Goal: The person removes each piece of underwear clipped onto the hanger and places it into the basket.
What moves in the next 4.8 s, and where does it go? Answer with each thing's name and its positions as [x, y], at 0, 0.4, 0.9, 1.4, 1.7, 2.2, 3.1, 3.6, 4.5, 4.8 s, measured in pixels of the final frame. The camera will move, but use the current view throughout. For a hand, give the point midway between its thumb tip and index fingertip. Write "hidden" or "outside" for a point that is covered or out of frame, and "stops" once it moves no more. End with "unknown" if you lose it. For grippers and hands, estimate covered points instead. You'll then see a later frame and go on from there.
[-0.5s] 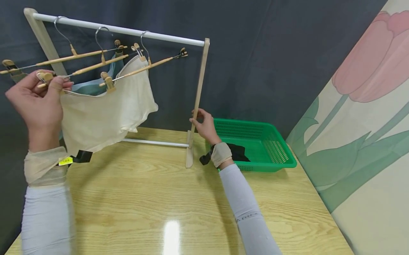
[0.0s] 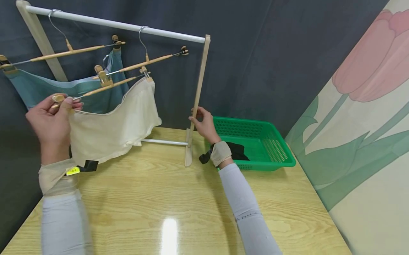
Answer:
cream underwear: [115, 130] [130, 140] [139, 144] [148, 148] [157, 151] [168, 155] [180, 164] [184, 168] stops
wooden clip hanger: [110, 86] [131, 103] [141, 113] [152, 117] [163, 121] [176, 127] [194, 132] [198, 133] stops
left hand: [76, 95] [97, 110] [106, 118] [115, 118] [126, 120] [141, 123] [160, 128] [163, 131] [161, 127] [161, 127]
right hand: [194, 113] [194, 113] [195, 113] [200, 114] [214, 113] [216, 122] [205, 135] stops

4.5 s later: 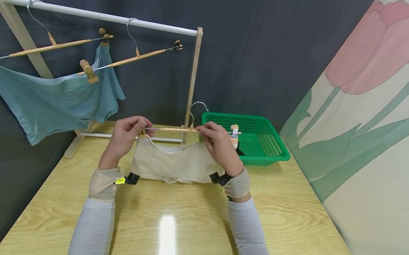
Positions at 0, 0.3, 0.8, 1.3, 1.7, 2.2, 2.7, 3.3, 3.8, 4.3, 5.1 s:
cream underwear: [178, 165] [178, 166] [176, 170] [192, 173] [193, 174] [193, 174] [193, 175] [194, 174] [195, 173] [195, 173] [190, 177]
wooden clip hanger: [190, 130] [191, 130] [188, 133] [189, 133] [189, 132] [187, 133] [184, 135] [179, 134] [176, 134] [173, 133] [172, 133]
left hand: [153, 125] [153, 125] [146, 133] [148, 130] [151, 128] [170, 129] [182, 136] [177, 134] [172, 135] [169, 134] [169, 134]
right hand: [201, 132] [202, 132] [199, 134] [200, 134] [200, 134] [198, 134] [196, 135] [211, 129] [223, 132] [218, 138] [217, 135]

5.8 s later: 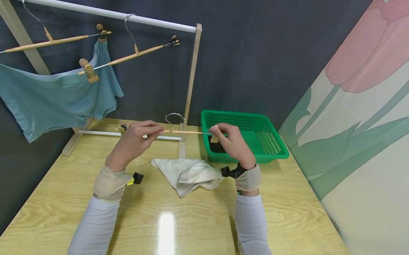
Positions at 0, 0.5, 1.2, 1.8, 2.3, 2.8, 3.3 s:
wooden clip hanger: [171, 131] [163, 130] [139, 131] [112, 119] [89, 94] [80, 72] [81, 42]
left hand: [168, 133] [161, 133] [135, 133] [105, 124] [82, 98] [71, 74] [70, 46]
right hand: [215, 130] [214, 116] [192, 98] stops

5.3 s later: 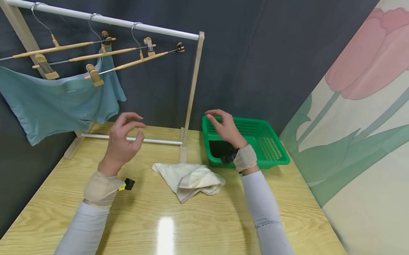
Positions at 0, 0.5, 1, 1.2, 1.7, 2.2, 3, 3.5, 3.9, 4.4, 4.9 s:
cream underwear: [190, 181] [190, 181] [198, 181] [198, 180] [198, 182] [199, 182] [193, 182] [192, 182] [188, 182] [190, 178] [190, 172]
left hand: [150, 129] [179, 158] [197, 170] [197, 174] [195, 180] [197, 183] [192, 177] [189, 175] [190, 171] [189, 170] [189, 163]
right hand: [212, 115] [252, 130] [282, 143] [286, 146] [287, 148] stops

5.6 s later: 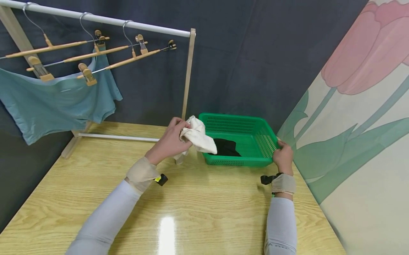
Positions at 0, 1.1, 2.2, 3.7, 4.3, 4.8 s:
cream underwear: [197, 137] [228, 139] [227, 145] stops
left hand: [196, 136] [228, 139] [235, 158] [234, 164] [234, 163] [228, 165]

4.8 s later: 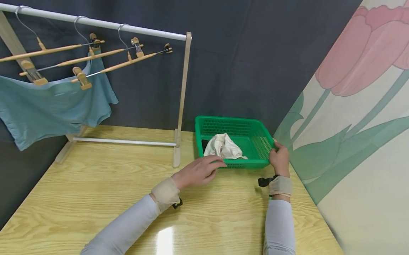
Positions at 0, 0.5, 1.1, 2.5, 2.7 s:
left hand: [226, 168] [186, 162] [113, 138] [6, 50] [8, 56]
right hand: [280, 145] [269, 140] [208, 138] [183, 108] [183, 109]

